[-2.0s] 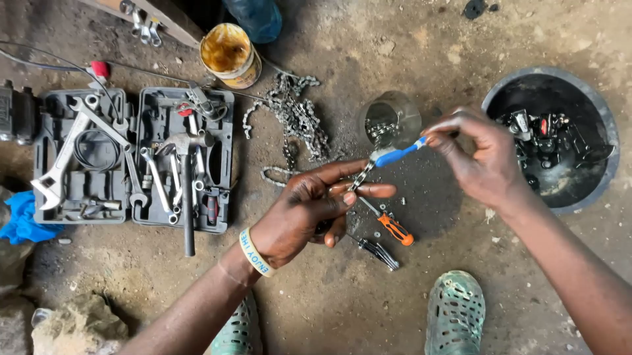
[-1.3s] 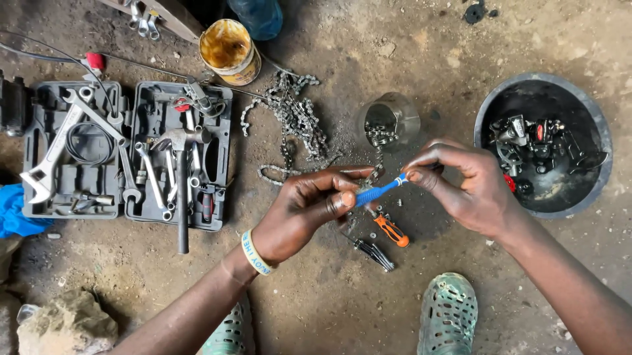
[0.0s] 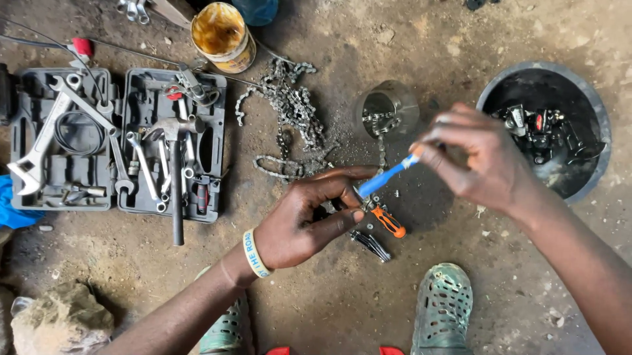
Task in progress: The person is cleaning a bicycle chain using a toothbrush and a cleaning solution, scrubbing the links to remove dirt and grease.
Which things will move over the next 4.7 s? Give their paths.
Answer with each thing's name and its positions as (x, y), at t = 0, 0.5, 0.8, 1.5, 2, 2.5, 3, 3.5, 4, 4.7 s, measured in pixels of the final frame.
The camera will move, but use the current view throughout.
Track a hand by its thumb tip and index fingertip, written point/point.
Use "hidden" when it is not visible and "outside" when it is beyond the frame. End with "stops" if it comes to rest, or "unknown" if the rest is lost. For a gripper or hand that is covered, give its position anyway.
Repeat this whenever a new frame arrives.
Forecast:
blue and white toothbrush: (403, 166) (398, 158) (401, 161) (435, 118) (406, 203) (412, 200) (404, 193) (477, 177) (479, 197) (391, 178)
silver bicycle chain: (381, 161) (382, 150) (379, 153) (381, 164) (389, 167) (382, 166) (408, 119) (442, 56) (455, 106) (455, 97)
left hand: (363, 213)/(356, 220) (351, 181)/(341, 192) (348, 181)/(341, 194) (355, 201)/(346, 212) (371, 205)/(365, 200) (358, 185)/(375, 178) (373, 149)/(390, 149) (396, 83)/(416, 105) (411, 103)/(413, 138) (421, 137)/(411, 119)
right hand: (418, 156)/(423, 162) (415, 150)/(410, 141) (417, 147)/(414, 143) (453, 112)/(444, 120) (400, 159)/(393, 144) (403, 161)/(392, 145) (392, 131)/(394, 115) (451, 78)/(480, 46) (426, 144)/(432, 78) (408, 83)/(414, 67)

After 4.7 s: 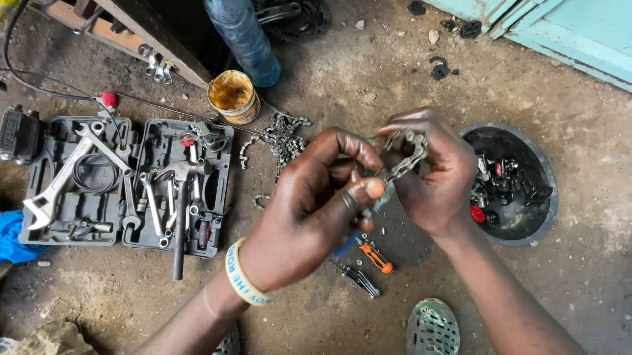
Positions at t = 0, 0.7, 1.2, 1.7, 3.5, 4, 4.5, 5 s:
blue and white toothbrush: (367, 215) (375, 171) (353, 203) (343, 227) hidden hidden (448, 162) (380, 169)
silver bicycle chain: (407, 158) (335, 162) (330, 201) (326, 196) (418, 119) (400, 96) (323, 118) (491, 47)
clear plastic cup of cleaning solution: (367, 163) (367, 163) (367, 163) (367, 163) (367, 163) (367, 163) (367, 163) (379, 155)
left hand: (381, 186)/(374, 174) (291, 159)/(314, 159) (312, 182)/(331, 178) (299, 179)/(324, 169) (232, 163)/(241, 166) outside/(25, 54) unknown
right hand: (378, 143)/(381, 134) (368, 147)/(380, 131) (345, 180)/(340, 172) (342, 198)/(351, 177) (600, 136)/(593, 114) unknown

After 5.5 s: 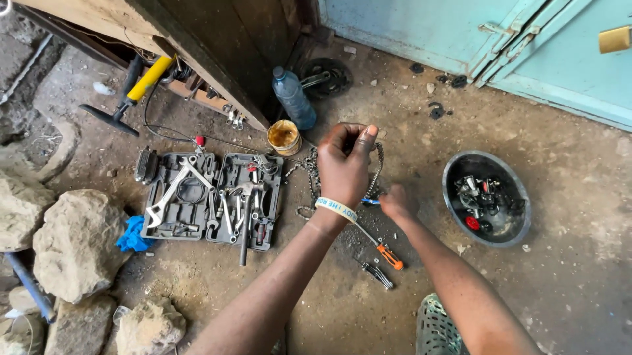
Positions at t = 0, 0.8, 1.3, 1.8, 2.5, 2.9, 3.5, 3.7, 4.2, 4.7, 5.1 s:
blue and white toothbrush: (372, 201) (355, 272) (367, 257) (377, 262) (397, 272) (417, 287) (395, 287) (377, 293) (386, 291) (375, 287) (401, 257)
silver bicycle chain: (378, 166) (338, 271) (330, 255) (336, 271) (344, 292) (370, 308) (342, 315) (335, 288) (327, 326) (346, 289) (343, 286)
clear plastic cup of cleaning solution: (373, 193) (355, 259) (363, 263) hidden hidden (344, 275) hidden hidden hidden hidden hidden
left hand: (371, 127)/(369, 135) (337, 237)/(333, 240) (334, 253)/(334, 244) (329, 261)/(327, 251) (339, 269)/(347, 276) (370, 294)/(373, 295) (323, 265)/(369, 280) (311, 273)/(358, 288) (330, 269)/(361, 297) (337, 278)/(352, 279) (336, 281)/(352, 268)
right hand: (386, 199)/(386, 196) (364, 266)/(364, 263) (375, 260)/(381, 259) (355, 251)/(357, 257) (405, 290)/(409, 274) (427, 303)/(431, 283) (412, 292)/(404, 283) (399, 286)/(393, 279) (412, 285)/(411, 286) (403, 269)/(401, 272) (417, 256)/(411, 253)

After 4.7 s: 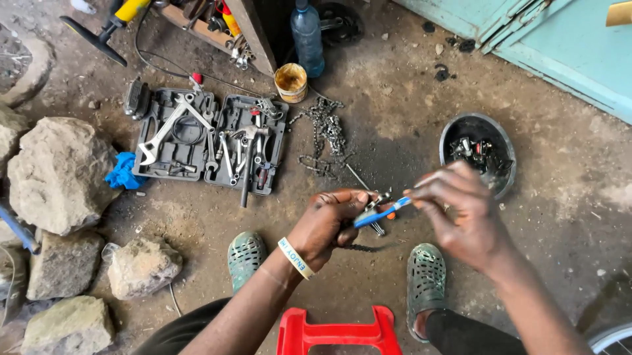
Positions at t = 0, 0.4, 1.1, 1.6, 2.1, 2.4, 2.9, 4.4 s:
blue and white toothbrush: (395, 207) (419, 183) (424, 179) (421, 178) (400, 184) (391, 197) (397, 193) (413, 200)
silver bicycle chain: (371, 206) (371, 202) (382, 199) (376, 205) (352, 193) (364, 193) (357, 206) (378, 215)
left hand: (364, 196)/(377, 198) (366, 197)/(379, 187) (377, 212)/(384, 198) (377, 215)/(383, 200) (367, 206)/(357, 214) (354, 216)/(347, 213) (344, 231)/(342, 221) (368, 262)/(360, 256)
right hand: (424, 192)/(421, 194) (434, 183)/(430, 180) (442, 175)/(432, 176) (439, 173)/(427, 177) (414, 179)/(408, 175) (402, 187)/(401, 182) (406, 185)/(409, 182) (420, 186)/(427, 194)

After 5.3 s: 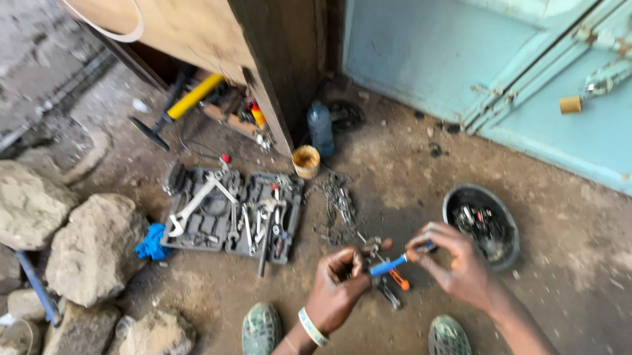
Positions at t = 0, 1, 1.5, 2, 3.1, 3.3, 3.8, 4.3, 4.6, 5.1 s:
blue and white toothbrush: (400, 260) (386, 245) (400, 250) (385, 249) (418, 234) (410, 243) (411, 239) (403, 238) (410, 238) (423, 248)
silver bicycle chain: (371, 252) hidden hidden hidden (361, 254) (362, 262) (366, 243) (367, 254) (371, 254) (389, 272)
left hand: (373, 279)/(355, 280) (375, 241)/(367, 246) (378, 238)/(371, 246) unknown
right hand: (409, 256)/(408, 254) (390, 250)/(379, 239) (382, 247)/(380, 249) (387, 252)/(380, 234) (416, 247)/(406, 237) (408, 252)/(399, 242) (417, 247)/(403, 232) (405, 248)/(400, 237) (410, 249)/(401, 238) (425, 244)/(423, 258)

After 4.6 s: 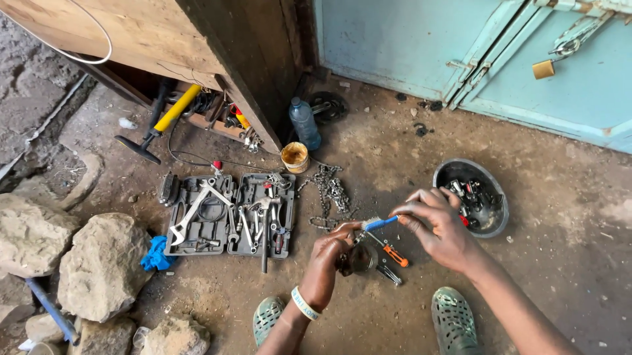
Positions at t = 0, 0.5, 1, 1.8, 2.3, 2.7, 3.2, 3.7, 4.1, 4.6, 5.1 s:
blue and white toothbrush: (395, 218) (408, 226) (398, 218) (406, 224) (408, 224) (414, 201) (407, 207) (407, 213) (411, 220) (408, 232) (429, 210)
silver bicycle chain: (357, 238) (375, 252) (361, 241) (374, 219) (369, 214) (380, 231) (371, 221) (378, 228) (371, 240) (377, 241) (368, 239)
left hand: (347, 241)/(367, 251) (366, 260)/(357, 271) (357, 251)/(351, 266) (365, 263)/(352, 271) (371, 267)/(356, 273) (367, 258)/(359, 270) (356, 235)/(352, 263) (379, 243)/(383, 228) (382, 246)/(385, 232) (393, 255)/(394, 236) (389, 250)/(385, 230)
right hand: (396, 228)/(387, 220) (408, 222)/(409, 236) (401, 220)/(399, 229) (410, 220)/(411, 221) (414, 233)/(408, 222) (397, 222)/(389, 202) (386, 225)/(383, 217) (390, 227)/(387, 224) (400, 228)/(409, 220) (400, 235)/(410, 226) (415, 214)/(429, 210)

